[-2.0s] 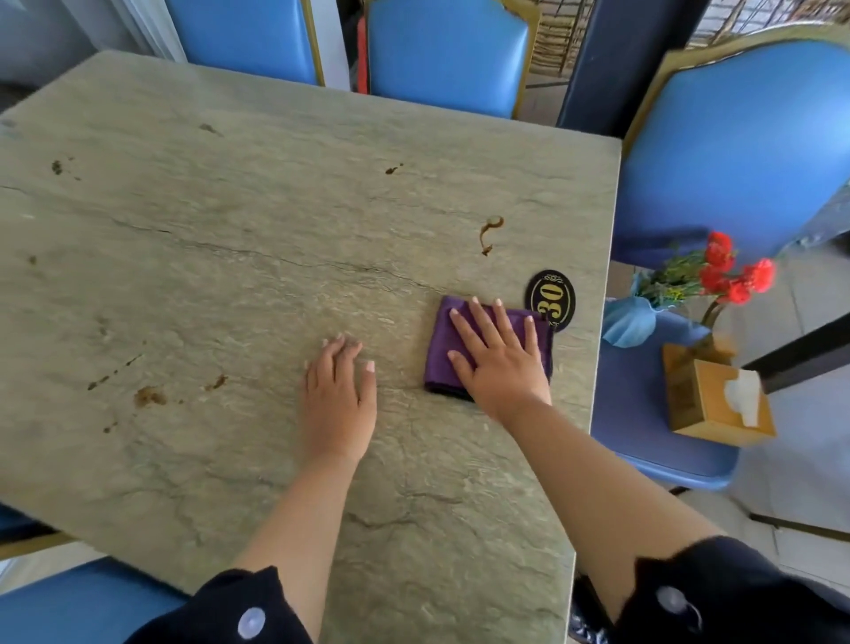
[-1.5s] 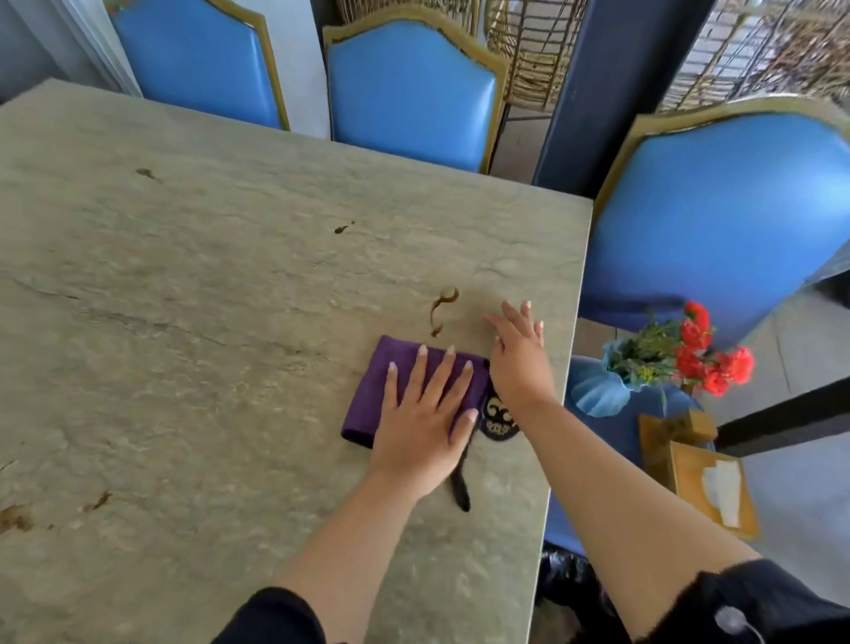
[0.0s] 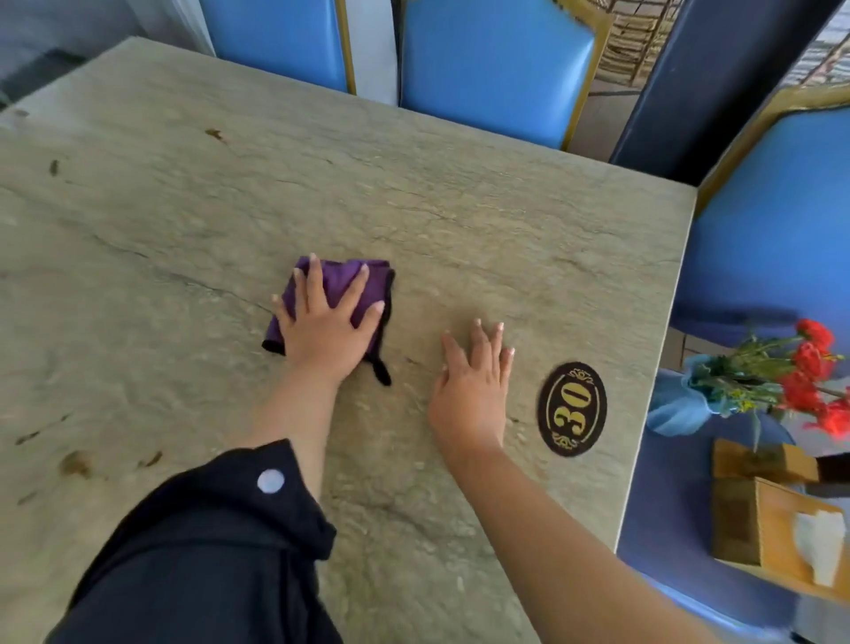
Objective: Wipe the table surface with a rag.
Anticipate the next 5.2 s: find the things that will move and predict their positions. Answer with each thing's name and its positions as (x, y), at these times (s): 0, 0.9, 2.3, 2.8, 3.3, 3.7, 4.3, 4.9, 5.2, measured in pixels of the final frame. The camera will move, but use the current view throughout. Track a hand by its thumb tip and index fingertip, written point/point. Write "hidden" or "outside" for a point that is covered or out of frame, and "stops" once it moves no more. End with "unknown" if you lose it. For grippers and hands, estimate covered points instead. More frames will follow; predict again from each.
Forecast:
purple rag: (332, 309) outside (73, 579) (3, 604) outside (100, 385) (266, 273) (217, 279) (267, 183)
left hand: (378, 309)/(362, 274) outside (62, 423)/(103, 388) (62, 422)/(96, 382) (18, 361)/(53, 332) (30, 332)/(76, 318) (151, 264)/(192, 237) (218, 320)/(256, 276) (290, 197)/(303, 168)
right hand: (451, 364)/(454, 326) (406, 631)/(403, 560) (16, 637)/(37, 553) outside outside (60, 364)/(112, 331) (229, 252)/(270, 232) (276, 309)/(302, 290) (255, 245)/(281, 213)

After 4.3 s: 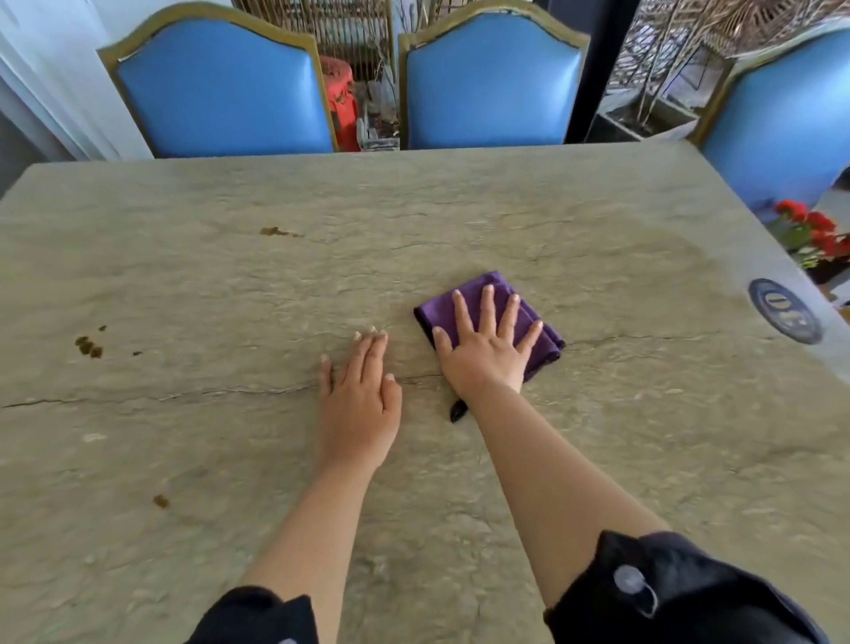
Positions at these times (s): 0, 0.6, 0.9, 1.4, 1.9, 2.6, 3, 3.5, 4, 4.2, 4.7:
purple rag: (487, 329) (458, 356) (387, 254) (268, 259) (259, 310) (327, 371) (314, 416) outside outside (177, 605) (141, 534)
left hand: (385, 375)/(382, 333) (504, 389)/(491, 334) (428, 257)/(414, 227) (314, 255)/(292, 231) (313, 305)/(289, 275) (368, 378)/(364, 339) (356, 422)/(351, 374) outside outside outside/(240, 583) (146, 599)/(204, 538)
right hand: (437, 327)/(457, 292) (544, 350)/(539, 325) (452, 311)/(450, 271) (427, 292)/(428, 255) (401, 356)/(392, 315) (423, 369)/(405, 330) (439, 468)/(433, 412) (418, 574)/(425, 508) (362, 574)/(372, 534) (302, 554)/(320, 516) (267, 514)/(292, 480)

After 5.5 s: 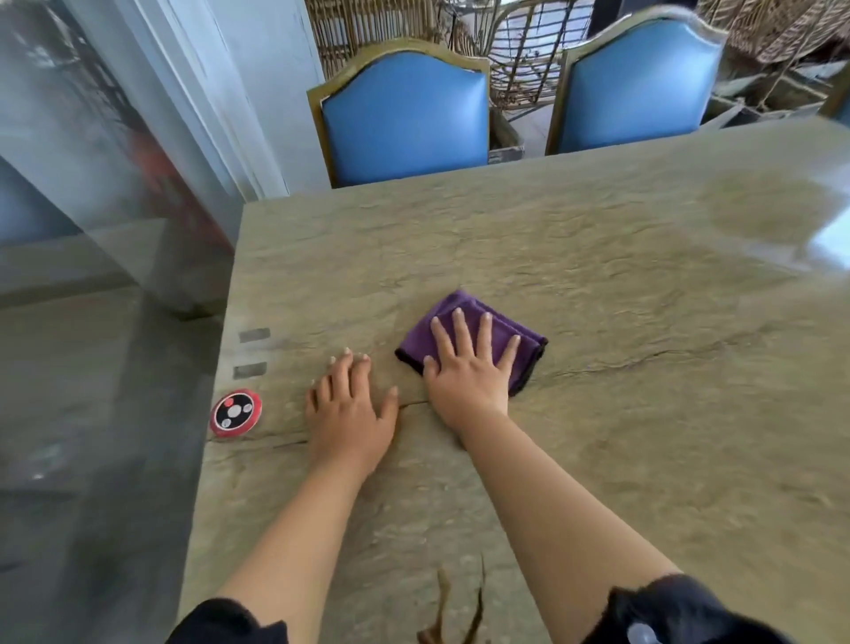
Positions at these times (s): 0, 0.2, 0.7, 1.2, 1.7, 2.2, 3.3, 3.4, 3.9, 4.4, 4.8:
purple rag: (471, 348) (492, 328) (361, 289) (344, 297) (399, 339) (317, 339) (322, 452) (319, 517) (268, 505) outside outside
left hand: (391, 386)/(365, 362) (357, 359)/(334, 327) (347, 354)/(313, 320) (329, 356)/(306, 329) (365, 346)/(351, 316) (373, 334)/(349, 304) (375, 446)/(367, 403) (380, 507)/(366, 456) (324, 488)/(308, 445) outside/(339, 609) outside
right hand: (430, 353)/(439, 314) (455, 338)/(460, 302) (332, 307)/(320, 279) (320, 316)/(305, 289) (442, 336)/(433, 311) (484, 356)/(488, 323) (499, 482)/(484, 426) (507, 492)/(486, 437) (519, 542)/(487, 470) (517, 545)/(484, 472) (495, 601)/(460, 529)

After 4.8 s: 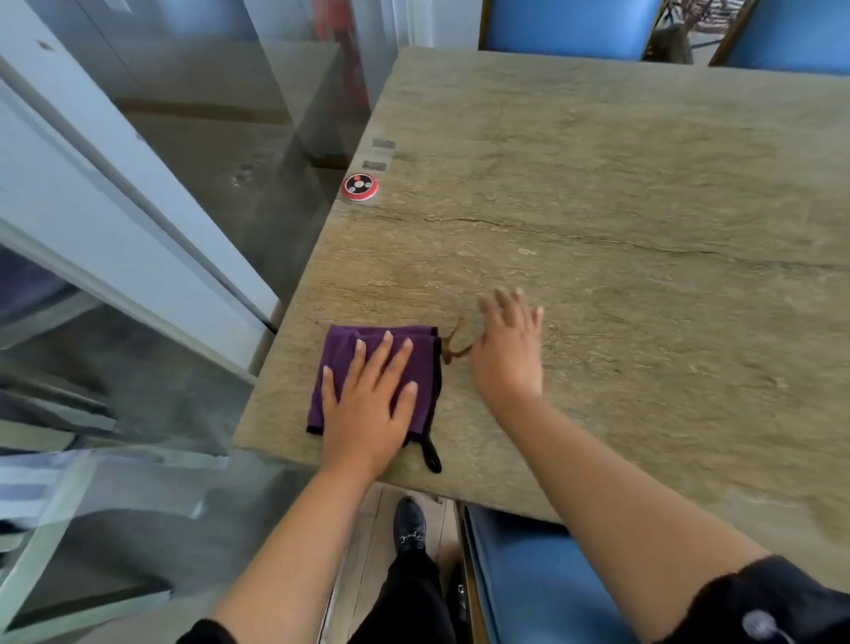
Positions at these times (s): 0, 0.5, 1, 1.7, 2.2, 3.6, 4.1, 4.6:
purple rag: (376, 382) (443, 312) (446, 413) (474, 343) (436, 422) (359, 434) (484, 417) (572, 349)
left hand: (409, 382)/(407, 338) (365, 347)/(352, 312) (371, 347)/(367, 321) (342, 358)/(360, 326) (339, 358)/(349, 324) (289, 389)/(290, 354) (406, 403)/(411, 363) (483, 389)/(467, 344)
right hand: (491, 330)/(486, 285) (420, 324)/(421, 283) (436, 452)/(413, 406) (435, 354)/(447, 310) (434, 458)/(406, 415) (356, 485)/(306, 462) (480, 468)/(446, 419) (552, 388)/(531, 343)

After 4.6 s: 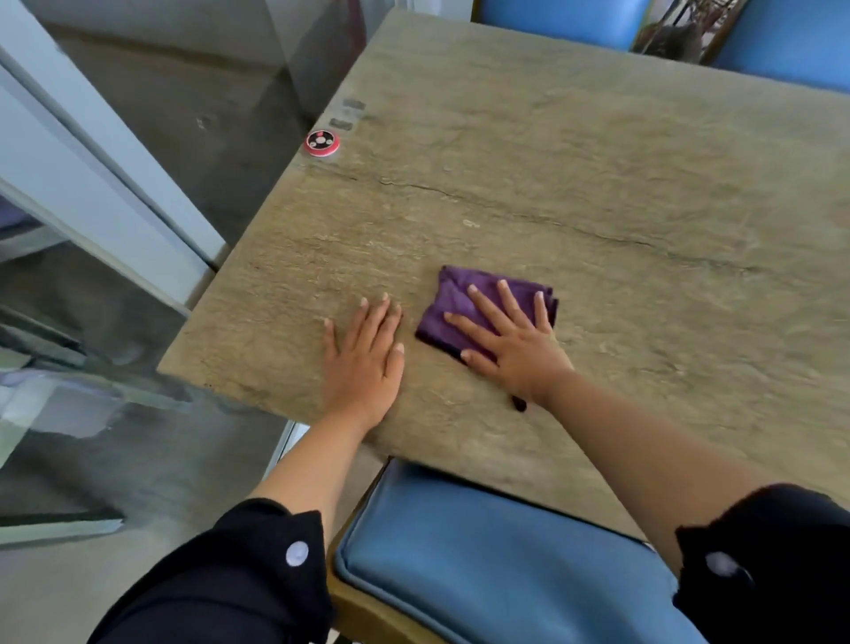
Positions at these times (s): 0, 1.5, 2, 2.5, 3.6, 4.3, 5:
purple rag: (487, 317) (567, 432) (744, 483) (846, 530) outside outside outside
left hand: (396, 343)/(394, 302) (558, 478)/(605, 467) (738, 530)/(799, 530) (822, 572)/outside outside outside outside
right hand: (463, 350)/(453, 308) (723, 413)/(699, 385) outside/(839, 440) outside outside outside outside

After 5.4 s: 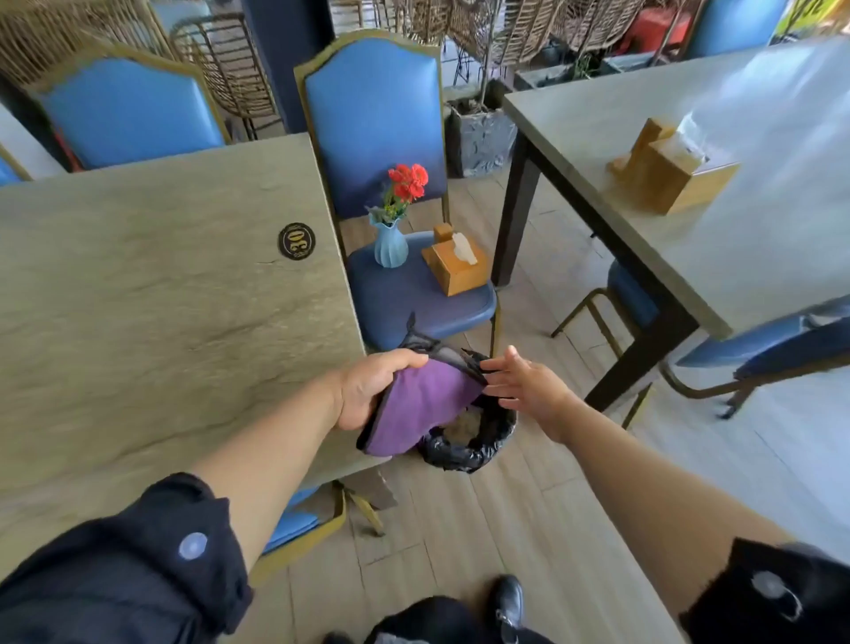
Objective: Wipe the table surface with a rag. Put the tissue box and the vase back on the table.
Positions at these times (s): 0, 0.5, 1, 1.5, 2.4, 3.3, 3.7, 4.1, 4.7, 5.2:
purple rag: (422, 398) (472, 340) (421, 285) (401, 284) (410, 286) (410, 286) (410, 286) (410, 286) hidden hidden
wooden tissue box: (456, 262) (456, 262) (456, 262) (456, 262) (459, 251) (411, 267) (245, 333) (64, 332) outside outside
left hand: (431, 360)/(439, 384) (452, 309)/(467, 319) (398, 283)/(387, 280) (381, 290)/(370, 277) (452, 250)/(436, 250) (389, 260)/(367, 261) (216, 316)/(207, 313) (30, 321)/(32, 314) outside outside
right hand: (508, 346)/(479, 368) (491, 320)/(487, 326) (440, 279)/(428, 271) (420, 280)/(414, 267) (475, 239)/(471, 239) (440, 243)/(427, 240) (287, 292)/(289, 285) (114, 299)/(130, 270) outside outside

